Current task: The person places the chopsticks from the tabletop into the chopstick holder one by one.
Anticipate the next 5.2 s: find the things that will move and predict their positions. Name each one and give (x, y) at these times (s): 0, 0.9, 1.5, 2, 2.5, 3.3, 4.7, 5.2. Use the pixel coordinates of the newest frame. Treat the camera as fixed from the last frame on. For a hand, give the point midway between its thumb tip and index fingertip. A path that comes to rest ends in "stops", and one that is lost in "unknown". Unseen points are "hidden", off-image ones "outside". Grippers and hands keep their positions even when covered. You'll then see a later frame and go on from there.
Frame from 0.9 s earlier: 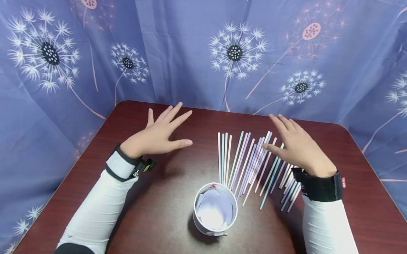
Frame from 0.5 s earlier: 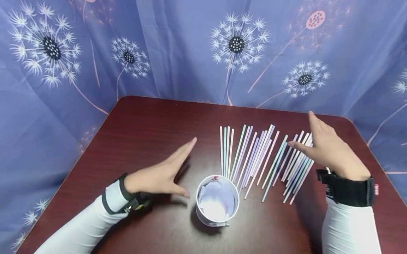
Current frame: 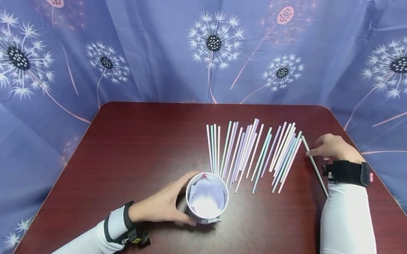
pale green chopstick: (315, 167) (312, 163) (276, 123) (233, 157) (215, 173) (204, 163) stops
white paper cup holder: (207, 198) (205, 186) stops
right hand: (313, 151) (308, 148) (281, 124) (236, 156) (226, 160) (237, 146) unknown

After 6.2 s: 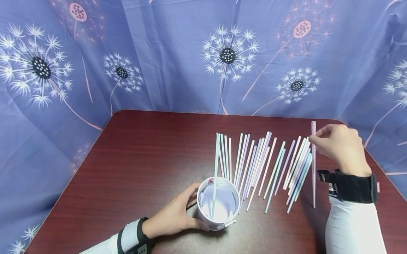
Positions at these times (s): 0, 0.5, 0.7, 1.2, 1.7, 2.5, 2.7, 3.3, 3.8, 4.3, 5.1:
pink chopstick: (314, 164) (283, 144) (283, 138) (295, 164) (255, 176) (222, 177) stops
pale green chopstick: (304, 175) (304, 175) (304, 175) (304, 175) (304, 175) (304, 175) (304, 175) (304, 175) (305, 175) (310, 177) (312, 184)
light blue chopstick: (299, 183) (299, 183) (299, 183) (299, 183) (299, 183) (299, 183) (299, 183) (299, 183) (299, 183) (306, 188) (310, 194)
right hand: (316, 138) (295, 133) (304, 129) (322, 155) (278, 162) (285, 154) (291, 142) (318, 124) (315, 157) (314, 159) (309, 160)

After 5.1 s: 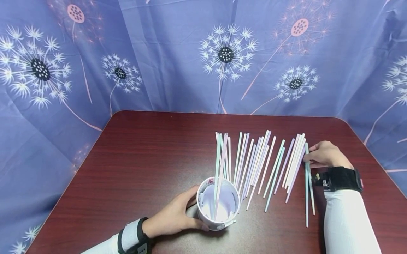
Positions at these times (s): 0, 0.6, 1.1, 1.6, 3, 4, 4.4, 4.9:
pale green chopstick: (311, 182) (311, 163) (303, 125) hidden (216, 168) stops
right hand: (309, 158) (310, 138) (327, 119) unknown

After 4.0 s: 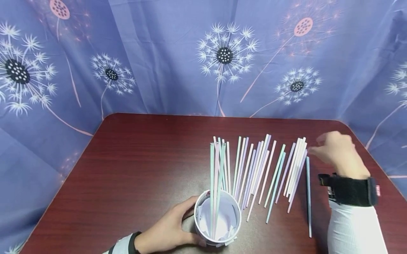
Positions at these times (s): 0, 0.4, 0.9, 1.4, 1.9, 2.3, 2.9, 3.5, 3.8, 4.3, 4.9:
light blue chopstick: (309, 196) (310, 198) (312, 196) (307, 181) (286, 168) (260, 163) (287, 162) (241, 192) (235, 197) (220, 190) (220, 190)
right hand: (316, 147) (314, 170) (318, 166) (308, 152) (289, 141) (275, 142) (326, 150) (253, 185) (249, 180) (253, 174) (283, 145)

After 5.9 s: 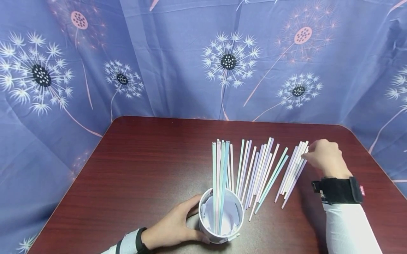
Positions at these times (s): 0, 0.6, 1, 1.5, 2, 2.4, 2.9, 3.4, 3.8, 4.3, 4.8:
lavender chopstick: (296, 181) (296, 180) (302, 187) (306, 192) (309, 177) (299, 155) (285, 166) (271, 178) (251, 203) stops
cream white chopstick: (296, 174) (296, 175) (302, 180) (301, 186) (299, 190) stops
right hand: (309, 156) (308, 165) (311, 163) (308, 164) (308, 146) (303, 136) unknown

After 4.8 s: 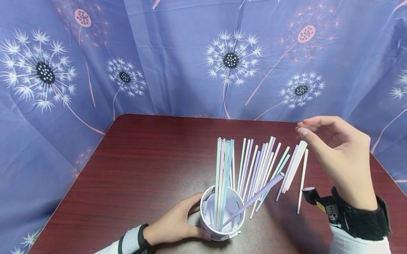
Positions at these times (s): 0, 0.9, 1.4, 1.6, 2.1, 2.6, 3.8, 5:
cream white chopstick: (303, 181) (303, 182) (308, 185) (310, 187) (311, 175) (294, 191) (250, 183) (236, 187)
right hand: (306, 129) (306, 161) (311, 170) (312, 170) (309, 152) (299, 173) (264, 164) (297, 135)

